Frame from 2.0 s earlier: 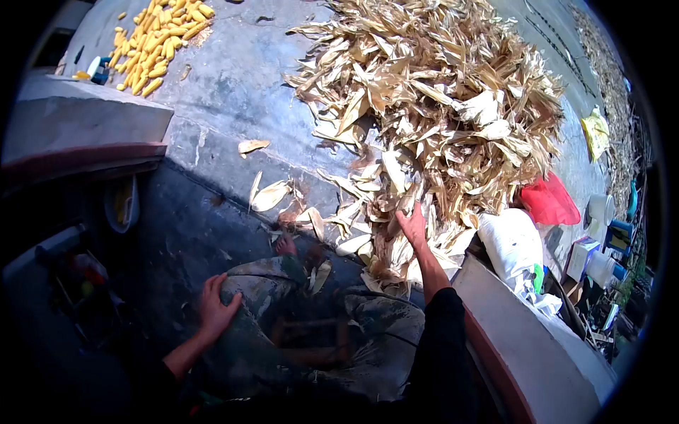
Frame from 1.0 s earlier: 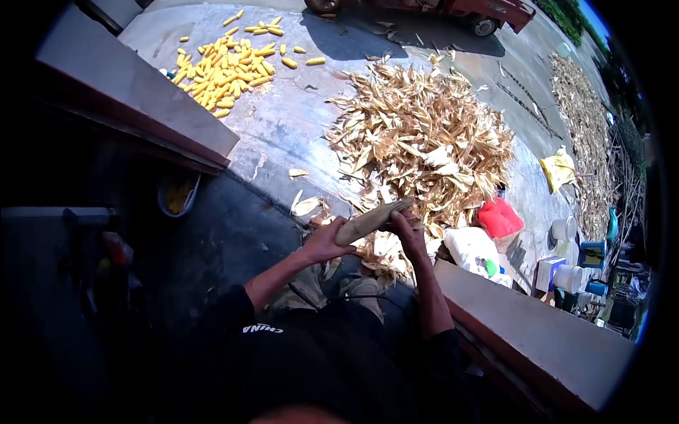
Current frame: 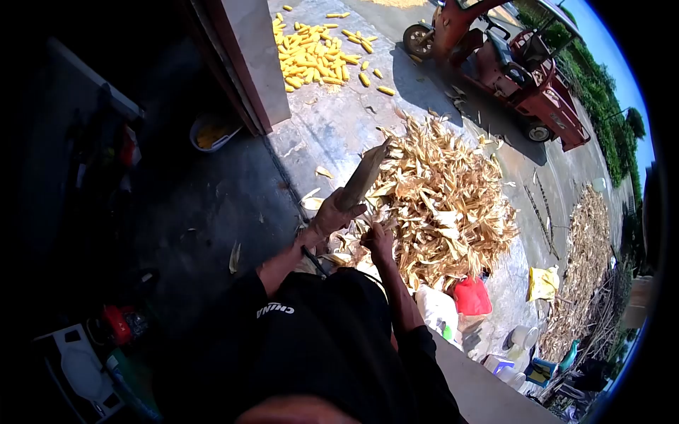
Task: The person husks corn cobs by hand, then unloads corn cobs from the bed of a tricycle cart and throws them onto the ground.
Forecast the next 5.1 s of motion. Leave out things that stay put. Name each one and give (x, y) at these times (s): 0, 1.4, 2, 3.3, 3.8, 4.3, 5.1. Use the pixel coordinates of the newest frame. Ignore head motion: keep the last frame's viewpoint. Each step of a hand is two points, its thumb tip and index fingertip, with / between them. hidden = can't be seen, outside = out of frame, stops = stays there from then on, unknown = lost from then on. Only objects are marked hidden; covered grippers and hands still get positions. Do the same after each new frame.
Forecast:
yellow corn cob: (362, 178) (351, 204) (316, 184) (336, 188) (313, 185) (330, 186) (374, 185)
dry corn husk: hidden hidden (345, 228) (329, 239) (334, 237) (343, 248) (363, 244)
left hand: (364, 212)/(356, 200) (345, 225)/(332, 203) (330, 196)/(330, 193) (342, 205)/(338, 188) (327, 192)/(316, 178) (341, 183)/(339, 188) (359, 225)/(361, 226)
right hand: (375, 221)/(371, 229) (371, 193)/(364, 197) (359, 234)/(364, 241) (360, 199)/(360, 212) (385, 235)/(397, 228) (334, 229)/(341, 215) (375, 205)/(364, 213)

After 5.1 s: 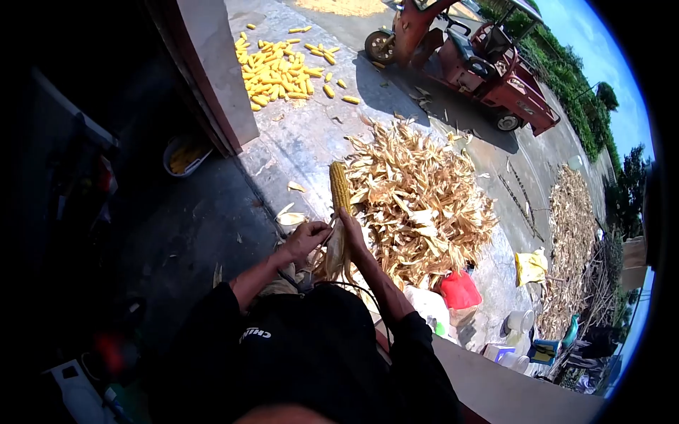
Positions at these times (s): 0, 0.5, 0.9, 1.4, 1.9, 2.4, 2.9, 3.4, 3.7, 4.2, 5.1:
yellow corn cob: (339, 191) (351, 193) (335, 191) (353, 231) (270, 216) (333, 239) (357, 225) (384, 270) (312, 92) hidden hidden
dry corn husk: (336, 250) (346, 257) (333, 258) (337, 272) (393, 289) hidden hidden hidden hidden hidden hidden
left hand: (330, 232)/(332, 233) (314, 218)/(303, 206) (350, 201)/(343, 192) (345, 249)/(350, 216) (281, 229)/(275, 218) (328, 255)/(334, 228) (296, 233)/(297, 238) (241, 308)/(242, 309) (238, 285)/(238, 286) (228, 286)/(227, 285) (249, 205)/(248, 206)
right hand: (342, 210)/(334, 219) (348, 224)/(345, 226) (328, 230)/(325, 230) (317, 260)/(322, 257) (386, 280)/(397, 259) (336, 232)/(327, 238) (363, 222)/(353, 222) (377, 280)/(376, 271) (335, 137)/(347, 132) (350, 276)/(350, 282) (355, 215)/(355, 223)

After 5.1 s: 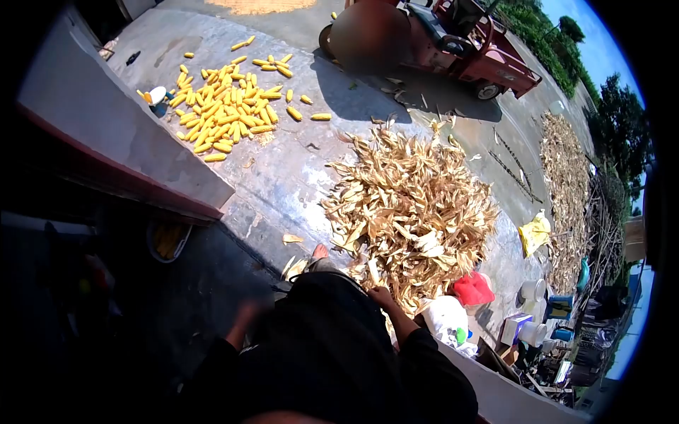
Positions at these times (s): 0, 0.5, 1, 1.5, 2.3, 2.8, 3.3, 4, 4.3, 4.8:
left hand: (260, 304)/(259, 305) (256, 261)/(257, 262) (234, 176)/(234, 178) (284, 144)/(282, 146) (337, 87)/(334, 89) (389, 62)/(388, 63) (447, 72)/(445, 73) (467, 89)/(467, 89) (460, 85)/(458, 85) (495, 131)/(492, 133)
right hand: (368, 291)/(369, 296) (376, 224)/(374, 229) (354, 217)/(354, 226) (378, 181)/(376, 190) (417, 127)/(414, 130) (432, 119)/(427, 123) (478, 126)/(475, 126) (500, 133)/(499, 133) (512, 131)/(510, 132) (524, 129)/(524, 131)

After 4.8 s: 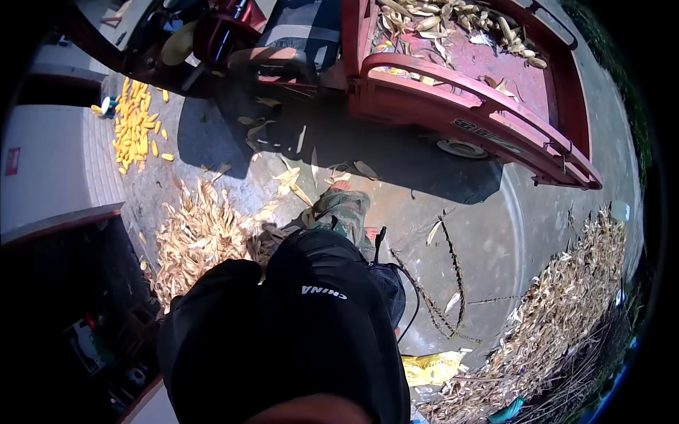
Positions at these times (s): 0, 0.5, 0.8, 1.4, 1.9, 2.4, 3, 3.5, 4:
left hand: (275, 272)/(274, 270) (300, 293)/(298, 293) (295, 287)/(294, 287) (293, 251)/(291, 253) (311, 319)/(310, 320) (314, 316)/(310, 316) (335, 229)/(333, 229) (394, 112)/(395, 107) (412, 73)/(413, 69)
right hand: (411, 291)/(406, 295) (426, 284)/(422, 288) (424, 292)/(421, 296) (421, 313)/(417, 317) (419, 331)/(416, 336) (450, 295)/(447, 293) (475, 235)/(472, 232) (491, 161)/(485, 161) (493, 78)/(484, 82)

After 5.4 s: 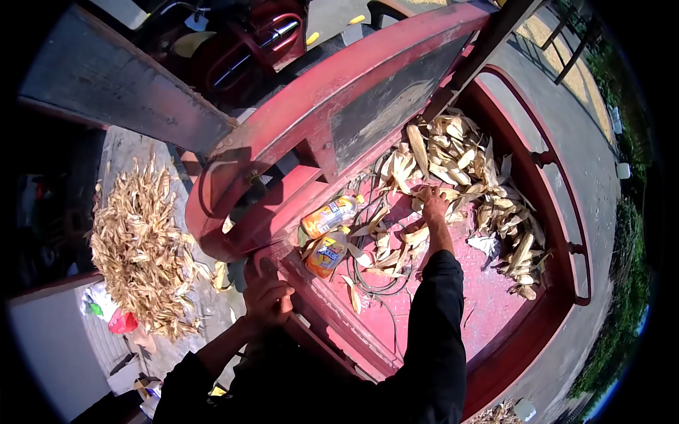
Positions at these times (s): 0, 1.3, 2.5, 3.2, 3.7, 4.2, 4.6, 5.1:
unhusked ear of corn: (418, 148) (408, 147) (215, 331) (25, 311) hidden hidden hidden hidden
left hand: (285, 294)/(288, 291) (285, 298)/(289, 293) (206, 312)/(210, 307) (215, 354)/(219, 353) (200, 327)/(201, 328) (295, 375)/(299, 370) outside outside
right hand: (426, 202)/(428, 187) (389, 172)/(419, 154) (223, 348)/(234, 329) (86, 326)/(88, 315) (298, 373)/(300, 365) (326, 418)/(323, 419) outside outside

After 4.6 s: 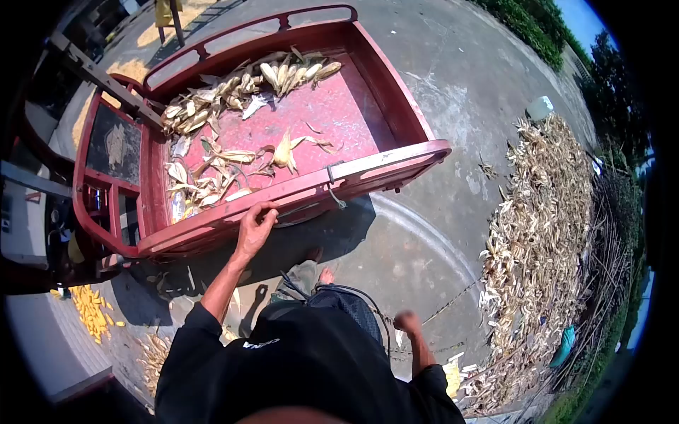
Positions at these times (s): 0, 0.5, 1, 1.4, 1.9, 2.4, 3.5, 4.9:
left hand: (276, 212)/(277, 208) (412, 161)/(413, 157) (448, 139)/(439, 133) (445, 129)/(438, 130) (453, 85)/(449, 86) (441, 59)/(437, 60) (344, 4)/(339, 14) (333, 32)/(333, 34)
right hand: (397, 316)/(397, 319) (391, 323)/(386, 325) (457, 301)/(453, 304) (499, 234)/(497, 236) (502, 172)/(501, 176) (493, 111)/(494, 114) (417, 29)/(419, 31) (262, 14)/(264, 16)

